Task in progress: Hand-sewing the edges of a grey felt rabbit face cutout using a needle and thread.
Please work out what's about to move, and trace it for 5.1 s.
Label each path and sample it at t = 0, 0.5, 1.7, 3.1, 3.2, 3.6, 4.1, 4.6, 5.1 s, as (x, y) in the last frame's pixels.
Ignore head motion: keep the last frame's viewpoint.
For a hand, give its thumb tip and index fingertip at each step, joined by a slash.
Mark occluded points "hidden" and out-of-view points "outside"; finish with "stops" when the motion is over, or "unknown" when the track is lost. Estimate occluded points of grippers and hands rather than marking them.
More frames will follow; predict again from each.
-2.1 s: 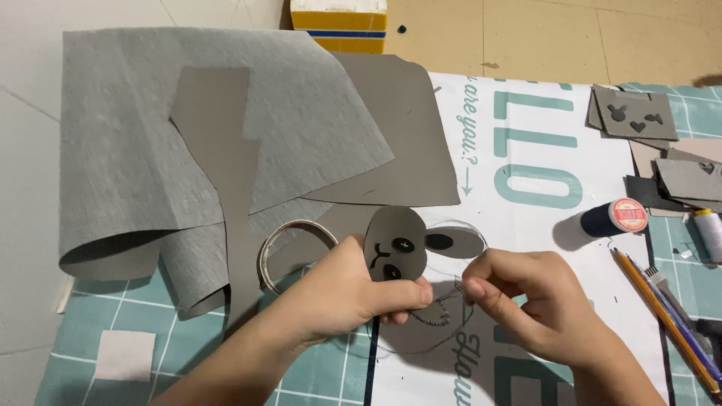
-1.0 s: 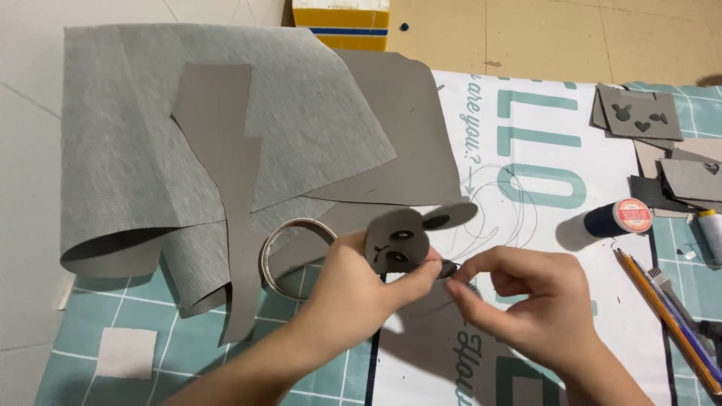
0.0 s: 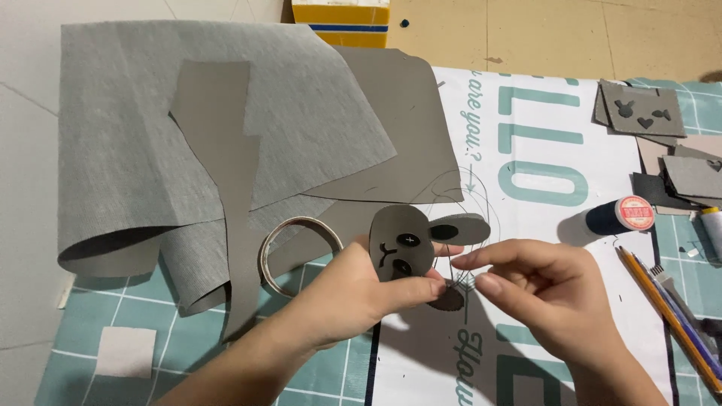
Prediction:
grey felt rabbit face cutout: (410, 246) (414, 251) (422, 261) (410, 247) (409, 245) (411, 248) (416, 253) (419, 257) (402, 239)
needle with dark thread: (465, 242) (517, 238) (538, 212) (483, 225) (483, 222) (499, 216) (523, 211) (531, 207) (486, 211)
left hand: (442, 284)/(450, 274) (448, 293)/(457, 286) (454, 303)/(456, 306) (445, 281)/(445, 277) (444, 279)/(445, 279) (446, 286)/(438, 287) (448, 296)/(443, 294) (451, 303)/(451, 296) (437, 273)/(436, 259)
right hand: (480, 279)/(462, 263) (552, 222)/(554, 220) (592, 197)/(583, 195) (480, 272)/(470, 265) (481, 266)/(478, 265) (515, 233)/(521, 237) (549, 213)/(556, 221) (557, 204)/(564, 214) (509, 227)/(489, 214)

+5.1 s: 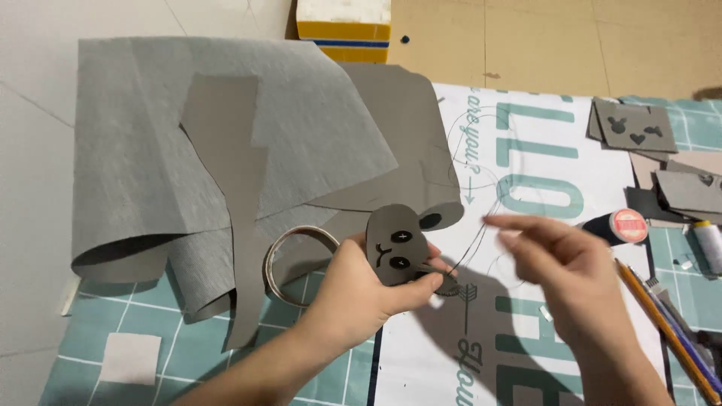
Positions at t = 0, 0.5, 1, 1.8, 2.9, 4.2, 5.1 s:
grey felt rabbit face cutout: (404, 246) (403, 240) (410, 240) (408, 238) (437, 315) (437, 319) (408, 266)
needle with dark thread: (485, 220) (484, 219) (497, 202) (488, 208) (499, 235) (496, 235) (490, 208)
left hand: (438, 279)/(437, 266) (443, 269)/(434, 256) (451, 274)/(441, 270) (441, 273)/(433, 269) (445, 293)/(459, 290) (450, 292)/(460, 288) (446, 292)/(438, 289)
right hand: (507, 236)/(488, 223) (451, 272)/(448, 278) (454, 257)/(451, 273) (510, 256)/(489, 249) (539, 270)/(508, 289) (523, 264)/(499, 282) (475, 283)/(473, 288)

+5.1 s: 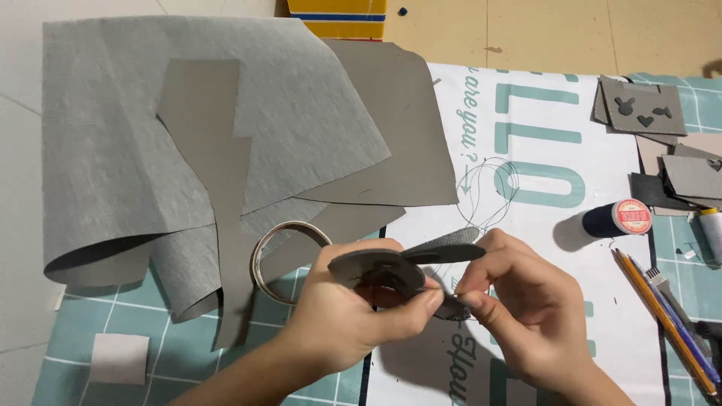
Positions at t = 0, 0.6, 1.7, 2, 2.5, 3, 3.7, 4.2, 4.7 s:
grey felt rabbit face cutout: (397, 271) (384, 246) (384, 237) (389, 245) (378, 232) (354, 228) (365, 224) (394, 245) (391, 243)
needle with dark thread: (485, 209) (483, 204) (478, 215) (478, 215) (477, 219) (495, 249) (476, 217) (501, 208) (500, 209)
left hand: (437, 300)/(428, 296) (429, 270)/(415, 277) (428, 268)/(415, 266) (437, 275)/(422, 275) (423, 257)/(417, 255) (392, 271)/(389, 278) (408, 249)/(405, 256) (435, 274)/(429, 275) (428, 274)/(423, 280)
right hand: (468, 290)/(466, 294) (454, 282)/(442, 273) (456, 274)/(449, 269) (451, 279)/(445, 280) (477, 261)/(450, 266) (606, 181)/(593, 250) (520, 211)/(550, 173) (453, 278)/(451, 275) (444, 281)/(441, 279)

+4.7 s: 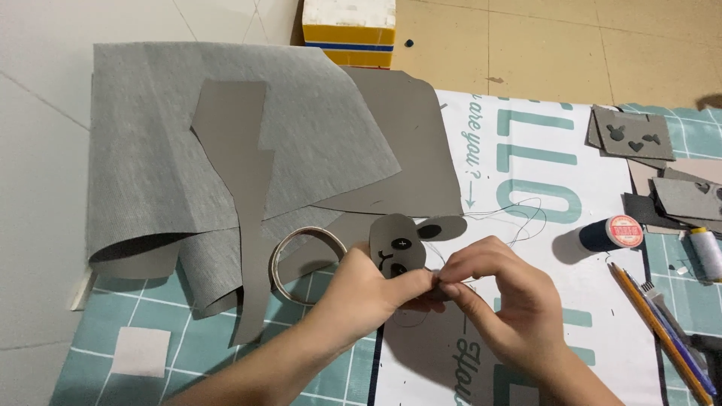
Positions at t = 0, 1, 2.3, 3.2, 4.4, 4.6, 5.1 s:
grey felt rabbit face cutout: (404, 247) (397, 242) (392, 238) (396, 240) (416, 266) stops
needle with dark thread: (502, 218) (522, 263) (496, 243) (482, 221) (529, 244) stops
left hand: (437, 276)/(432, 282) (424, 274)/(408, 281) (420, 271)/(404, 275) (431, 262)/(422, 269) (448, 304)/(449, 295) (447, 300)/(451, 288) (448, 305)/(464, 302)
right hand: (451, 282)/(449, 280) (715, 225)/(713, 242) (538, 224)/(546, 226) (456, 293)/(463, 292) (533, 231)/(543, 246) stops

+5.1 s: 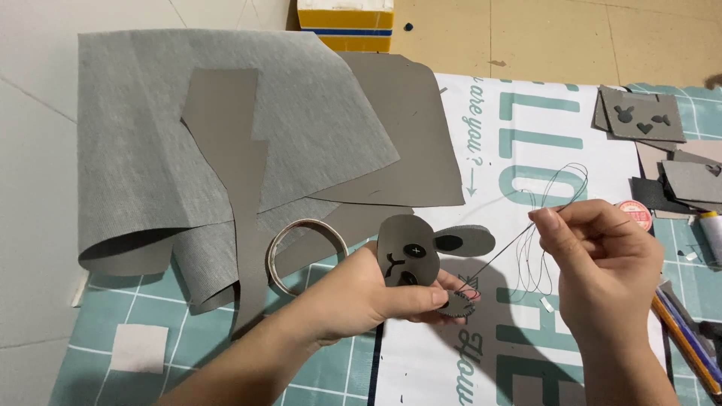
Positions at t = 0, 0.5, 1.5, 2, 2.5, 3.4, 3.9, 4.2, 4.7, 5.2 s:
grey felt rabbit face cutout: (416, 255) (417, 255) (423, 267) (421, 263) (406, 240) (415, 245) (418, 257) (421, 265) (430, 319) (455, 325)
needle with dark thread: (532, 228) (536, 225) (564, 234) (561, 243) (511, 155) (526, 210) (518, 187) (523, 207) (519, 225) (511, 226)
left hand: (449, 297)/(465, 294) (445, 299)/(450, 288) (445, 311)/(449, 301) (447, 307)/(442, 300) (437, 268)/(435, 267) (449, 282)/(440, 282) (447, 292)/(445, 287) (453, 295)/(453, 287) (440, 294)/(458, 295) (452, 314)/(458, 315)
right hand: (540, 216)/(551, 229) (547, 213)/(556, 228) (653, 182)/(649, 190) (674, 178)/(662, 188) (491, 251)/(479, 244) (471, 274)/(458, 265) (532, 272)/(524, 212) (576, 297)/(569, 293) (512, 292)/(498, 293) (549, 280)/(511, 299)

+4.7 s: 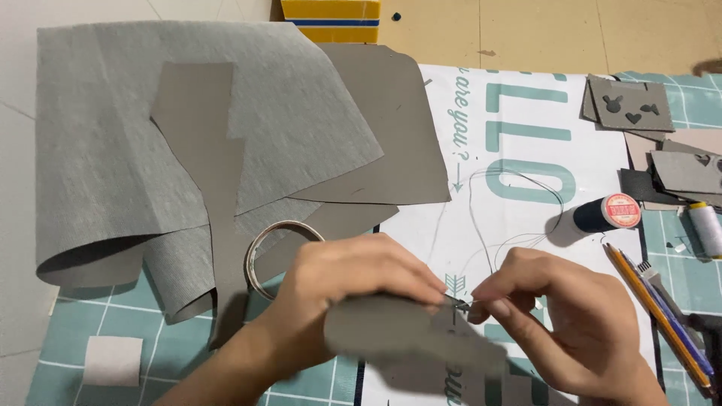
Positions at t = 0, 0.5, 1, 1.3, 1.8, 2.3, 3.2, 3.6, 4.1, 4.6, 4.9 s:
grey felt rabbit face cutout: (406, 333) (431, 341) (431, 341) (432, 341) (428, 341) (427, 341) (400, 278) (384, 271) (390, 271) (374, 247) (387, 256)
needle with dark thread: (502, 226) (494, 228) (492, 230) (492, 231) (491, 229) (489, 229) (484, 217) (468, 208) (466, 209) (480, 212) (478, 210)
left hand: (416, 307)/(436, 305) (427, 329)/(435, 328) (437, 327)/(436, 329) (434, 331)/(436, 331) (431, 326)/(438, 328) (431, 329)/(436, 330) (428, 306)/(430, 295) (423, 303)/(408, 303) (430, 298)/(417, 301) (418, 277)/(406, 285) (429, 284)/(412, 294)
right hand: (495, 298)/(482, 299) (534, 285)/(494, 305) (528, 288)/(494, 306) (522, 294)/(492, 307) (515, 293)/(489, 304) (516, 293)/(490, 304) (481, 291)/(470, 290) (455, 298)/(448, 294) (452, 298)/(446, 295) (448, 286)/(440, 286) (444, 290)/(438, 287)

